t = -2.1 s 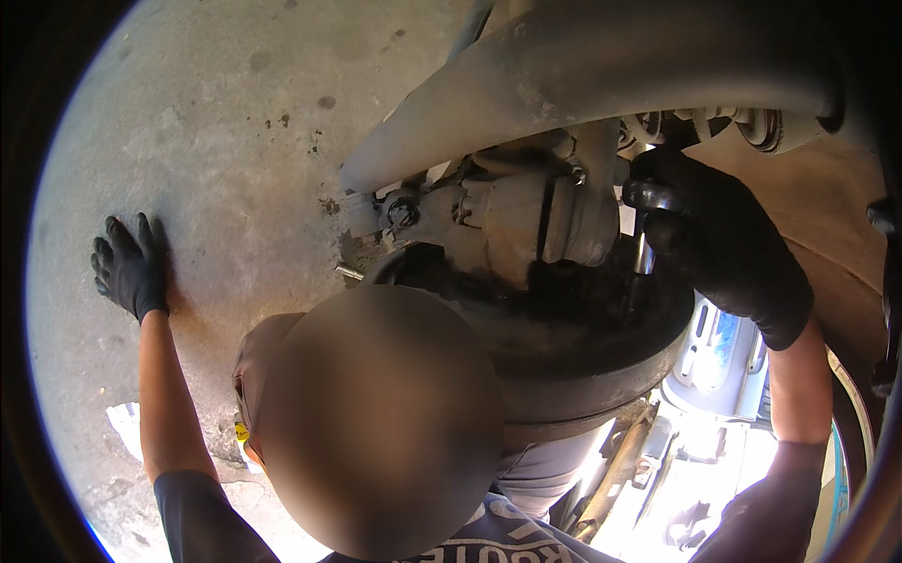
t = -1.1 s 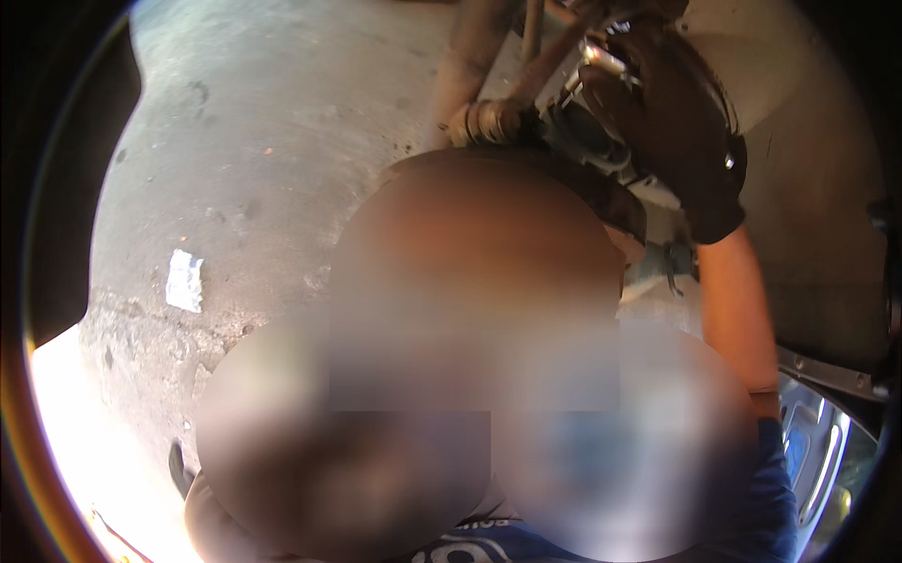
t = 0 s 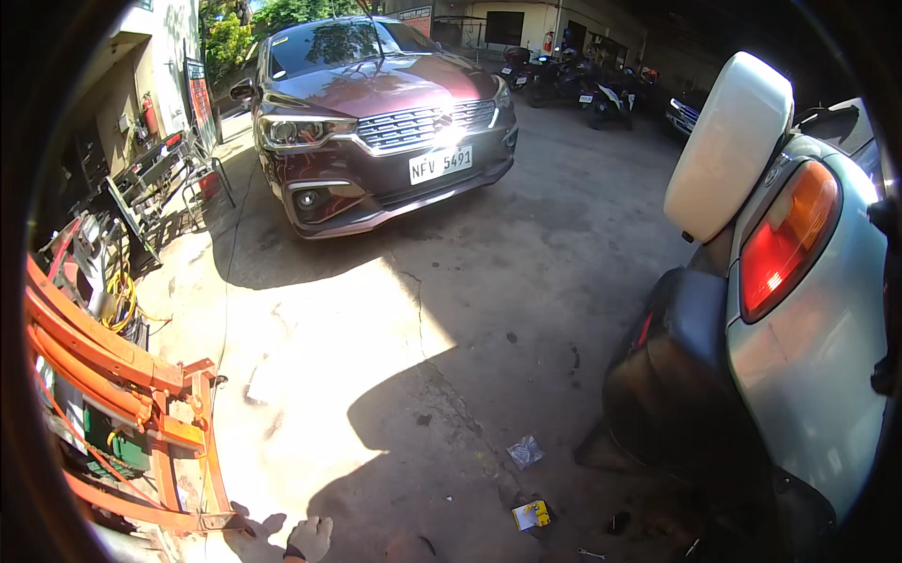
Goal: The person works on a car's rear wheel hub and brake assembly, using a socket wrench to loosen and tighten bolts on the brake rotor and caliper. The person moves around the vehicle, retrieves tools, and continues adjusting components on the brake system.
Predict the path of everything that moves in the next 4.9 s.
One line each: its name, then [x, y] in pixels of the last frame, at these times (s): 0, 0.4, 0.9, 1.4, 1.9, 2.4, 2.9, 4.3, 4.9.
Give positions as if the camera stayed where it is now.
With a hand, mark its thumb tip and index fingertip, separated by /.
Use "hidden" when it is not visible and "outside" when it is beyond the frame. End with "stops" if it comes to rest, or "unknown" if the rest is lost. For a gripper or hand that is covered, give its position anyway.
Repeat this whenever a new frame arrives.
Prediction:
chrome ratchet socket wrench: [684, 511] [564, 493] [584, 238] [624, 324] [635, 265] [685, 232] [665, 233] [747, 274] [741, 265]
left hand: [328, 516]/[320, 513] [261, 449]/[262, 449] [368, 304]/[356, 320] [447, 181]/[439, 188] [549, 141]/[549, 142] [620, 176]/[617, 179] [705, 173]/[707, 175] [774, 264]/[770, 263] [815, 301]/[813, 305]
right hand: [629, 508]/[634, 500] [556, 432]/[547, 444] [593, 220]/[581, 228] [611, 319]/[614, 328] [628, 257]/[632, 268] [680, 226]/[684, 235] [663, 225]/[659, 231] [750, 274]/[745, 276] [743, 262]/[738, 262]

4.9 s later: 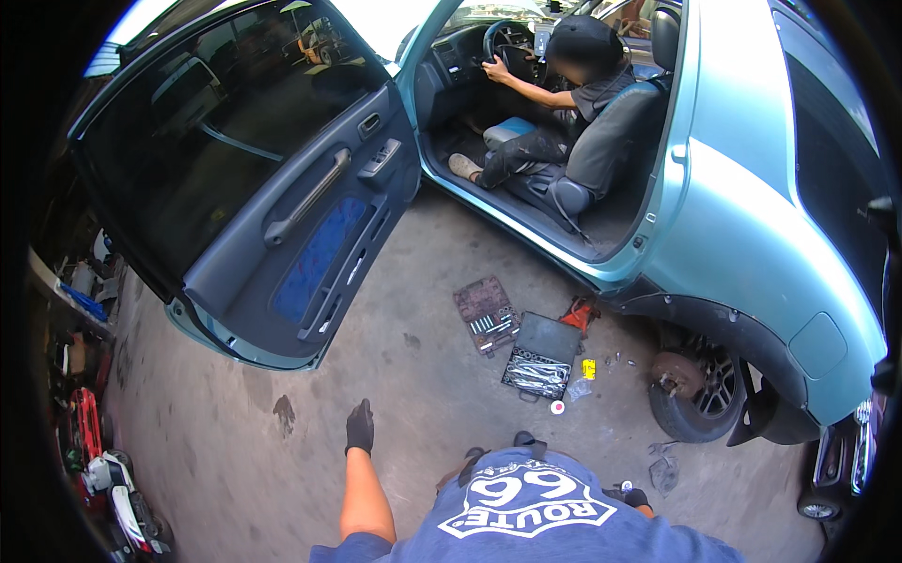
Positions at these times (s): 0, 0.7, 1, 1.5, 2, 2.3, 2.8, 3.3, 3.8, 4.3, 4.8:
chrome ratchet socket wrench: [626, 490] [597, 547] [585, 539] [582, 540] [585, 507] [581, 516] [577, 537] [579, 546] [579, 537] [578, 529] [581, 516]
left hand: [368, 407]/[370, 409] [349, 289]/[380, 284] [438, 259]/[467, 244] [395, 472]/[386, 479] [382, 460]/[385, 466] [381, 442]/[382, 450] [347, 353]/[367, 355] [132, 252]/[163, 199] [430, 384]/[434, 372] [391, 494]/[385, 497] [393, 443]/[392, 447]
right hand: [612, 503]/[622, 500] [580, 551]/[582, 553] [568, 542]/[569, 543] [566, 544]/[572, 546] [574, 503]/[581, 504] [571, 513]/[576, 516] [566, 534]/[572, 536] [571, 537]/[574, 539] [568, 533]/[572, 535] [566, 524]/[571, 526] [573, 506]/[578, 507]

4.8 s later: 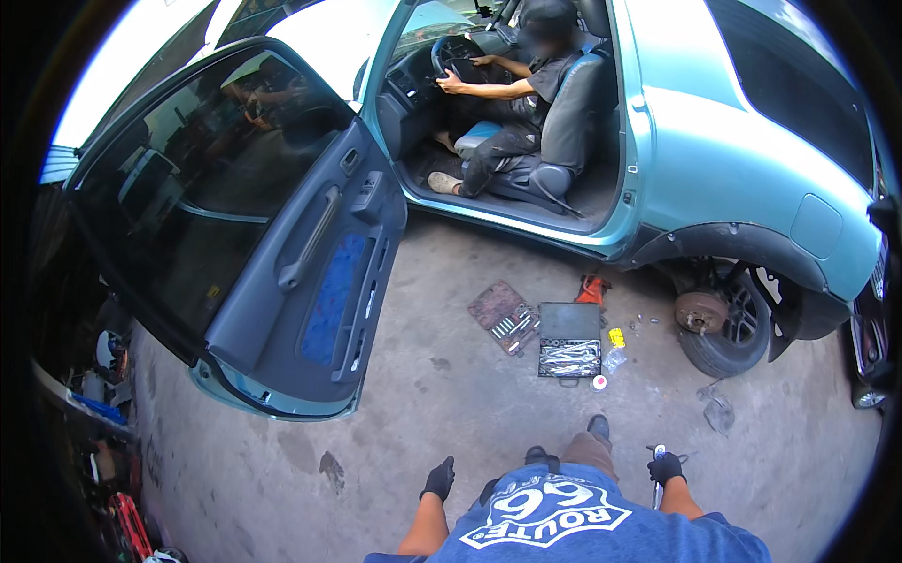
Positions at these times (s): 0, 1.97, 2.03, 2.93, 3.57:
chrome ratchet socket wrench: [658, 474] [742, 452] [742, 446] [756, 428] [746, 315]
left hand: [454, 461]/[453, 467] [559, 450]/[553, 456] [562, 442]/[553, 452] [660, 379]/[643, 379] [711, 408]/[703, 398]
right hand: [646, 467]/[652, 467] [736, 450]/[740, 447] [737, 443]/[741, 440] [749, 426]/[755, 420] [746, 315]/[749, 311]

